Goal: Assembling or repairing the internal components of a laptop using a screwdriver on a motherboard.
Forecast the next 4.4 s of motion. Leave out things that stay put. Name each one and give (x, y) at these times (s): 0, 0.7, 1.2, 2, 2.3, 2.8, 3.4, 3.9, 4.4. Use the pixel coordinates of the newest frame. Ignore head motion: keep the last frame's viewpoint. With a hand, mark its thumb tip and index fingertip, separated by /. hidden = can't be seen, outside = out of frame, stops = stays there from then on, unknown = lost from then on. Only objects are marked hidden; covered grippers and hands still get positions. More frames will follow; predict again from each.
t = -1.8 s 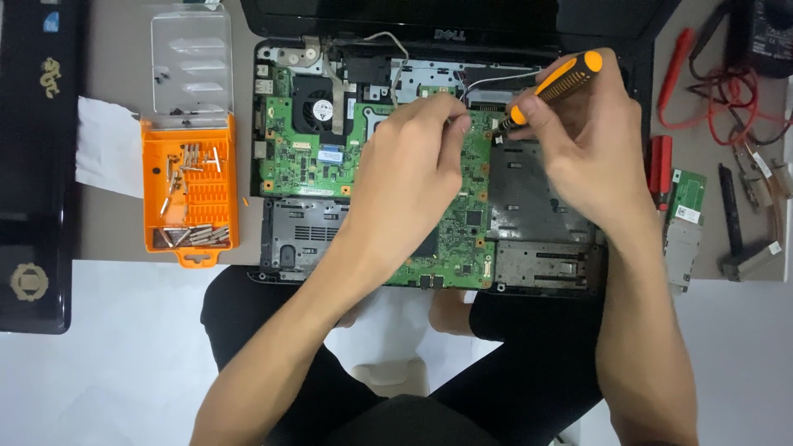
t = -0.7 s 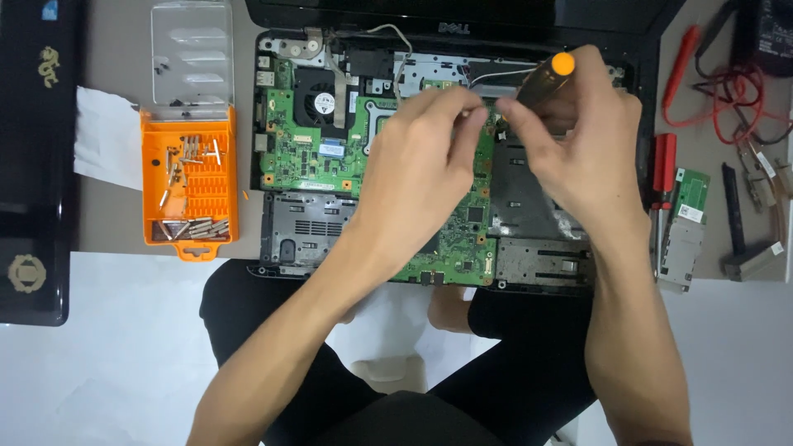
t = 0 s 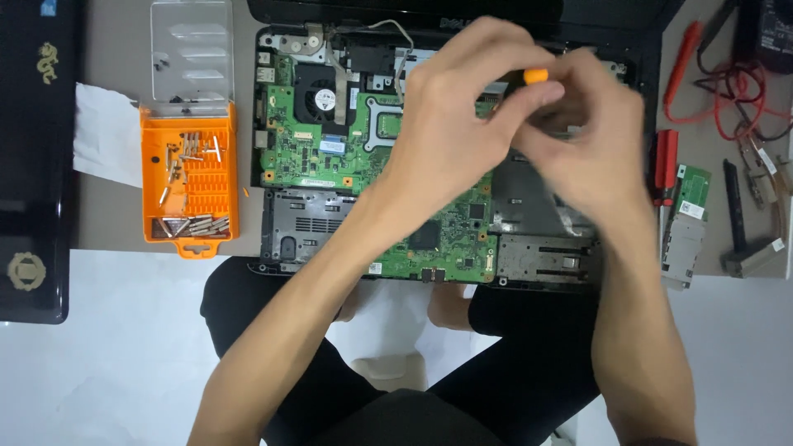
orange and black screwdriver: (520, 84) (539, 81) (535, 96) (537, 89) (539, 86) (546, 83) (628, 57) (631, 52) (595, 57)
left hand: (552, 83)/(552, 67) (554, 76)/(564, 71) (577, 99)/(568, 84) (537, 78)/(565, 64) (559, 89)/(554, 74) (551, 84)/(546, 79) (516, 86)/(530, 84) (520, 104)/(534, 103) (485, 99)/(493, 99)
right hand: (516, 116)/(534, 95) (525, 101)/(561, 66) (522, 103)/(570, 87) (523, 102)/(533, 66) (532, 98)/(552, 71) (529, 108)/(551, 57) (696, 36)/(680, 15) (705, 34)/(690, 13) (660, 48)/(662, 10)

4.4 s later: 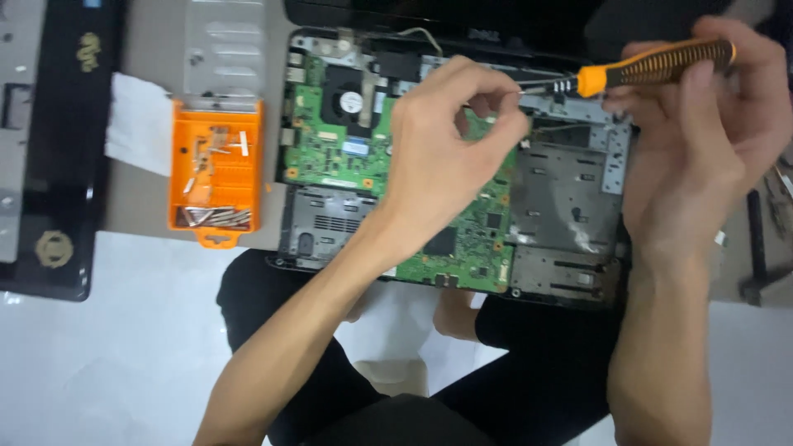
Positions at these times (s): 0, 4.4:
left hand: (514, 108)/(521, 109) (477, 174)/(482, 92)

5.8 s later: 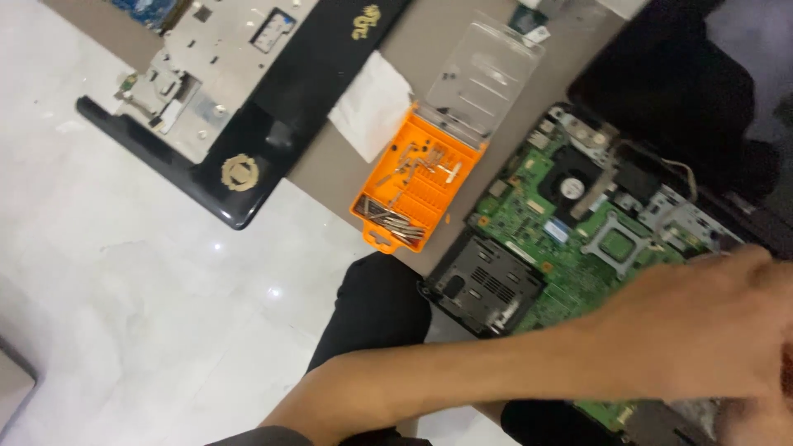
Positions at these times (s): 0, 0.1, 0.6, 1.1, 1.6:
left hand: (744, 364)/(775, 310) (762, 353)/(772, 318) outside (780, 332)/outside (711, 390)/(786, 399)
right hand: (744, 350)/(747, 336) (748, 346)/(752, 344) outside outside outside

